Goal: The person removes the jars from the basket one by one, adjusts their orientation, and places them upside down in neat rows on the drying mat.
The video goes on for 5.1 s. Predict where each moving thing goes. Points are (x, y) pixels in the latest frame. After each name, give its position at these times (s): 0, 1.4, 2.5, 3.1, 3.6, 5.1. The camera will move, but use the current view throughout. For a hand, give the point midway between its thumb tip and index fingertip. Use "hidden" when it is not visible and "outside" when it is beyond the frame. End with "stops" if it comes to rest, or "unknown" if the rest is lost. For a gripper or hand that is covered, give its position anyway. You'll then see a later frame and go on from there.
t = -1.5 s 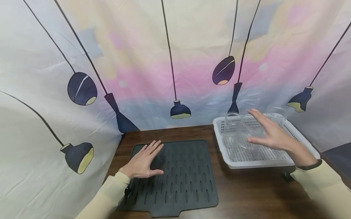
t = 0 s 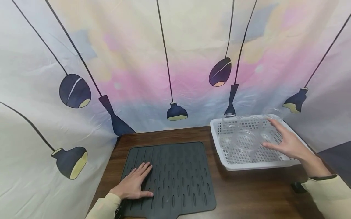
clear plastic jar: (271, 139) (271, 139) (271, 139) (274, 140) (280, 138) (280, 133)
right hand: (262, 130) (280, 136) (271, 142) (275, 141) (278, 138) (280, 127)

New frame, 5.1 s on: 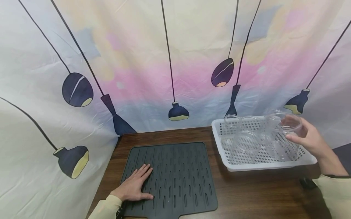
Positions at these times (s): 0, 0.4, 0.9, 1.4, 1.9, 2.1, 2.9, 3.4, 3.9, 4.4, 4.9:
clear plastic jar: (282, 134) (277, 132) (271, 128) (264, 125) (260, 124) (256, 124) (239, 124) (227, 128) (216, 133) (208, 135) (203, 137)
right hand: (282, 128) (278, 124) (268, 120) (261, 118) (256, 118) (253, 118) (234, 123) (221, 127) (211, 132) (205, 134) (201, 137)

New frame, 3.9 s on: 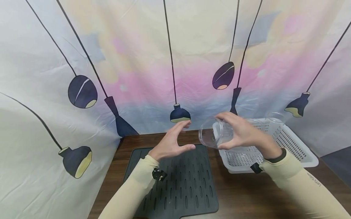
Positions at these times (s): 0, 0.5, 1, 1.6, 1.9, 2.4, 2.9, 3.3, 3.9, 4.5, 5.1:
clear plastic jar: (217, 134) (209, 136) (205, 138) (201, 138) (202, 138) (201, 139) (201, 139) (203, 138) (207, 139) (210, 138) (212, 137)
left hand: (189, 133) (192, 133) (195, 133) (196, 137) (197, 138) (196, 139) (195, 137) (195, 137) (192, 136) stops
right hand: (212, 133) (206, 135) (203, 138) (201, 139) (200, 140) (199, 141) (199, 140) (208, 129) (224, 124) (227, 128) (226, 131)

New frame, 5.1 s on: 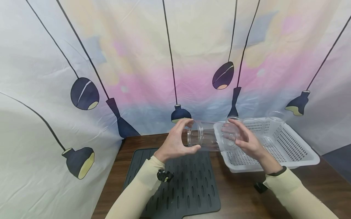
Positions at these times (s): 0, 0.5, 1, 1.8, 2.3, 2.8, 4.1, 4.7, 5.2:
clear plastic jar: (212, 136) (213, 135) (214, 134) (216, 131) (219, 128) (217, 126) (205, 125) (202, 127) (201, 127)
left hand: (193, 133) (193, 132) (192, 132) (185, 133) (171, 148) (159, 161) (150, 181) unknown
right hand: (227, 130) (228, 129) (226, 129) (229, 125) (231, 121) (230, 118) (216, 113) (210, 114) (207, 115)

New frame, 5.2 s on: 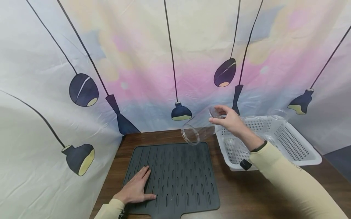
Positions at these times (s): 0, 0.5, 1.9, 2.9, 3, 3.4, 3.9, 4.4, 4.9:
clear plastic jar: (201, 126) (198, 129) (196, 138) (196, 141) stops
right hand: (208, 113) (201, 116) (191, 125) (188, 128) (188, 128) (187, 129) stops

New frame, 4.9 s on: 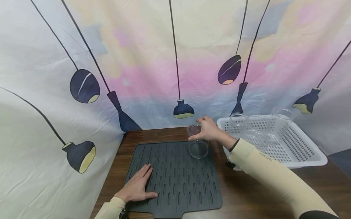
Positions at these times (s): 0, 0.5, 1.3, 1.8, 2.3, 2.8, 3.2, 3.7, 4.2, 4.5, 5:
right hand: (188, 129) (188, 129) (189, 125) (195, 122) (204, 119) (213, 118) (219, 117) (233, 120) (241, 123) (245, 125) (249, 127)

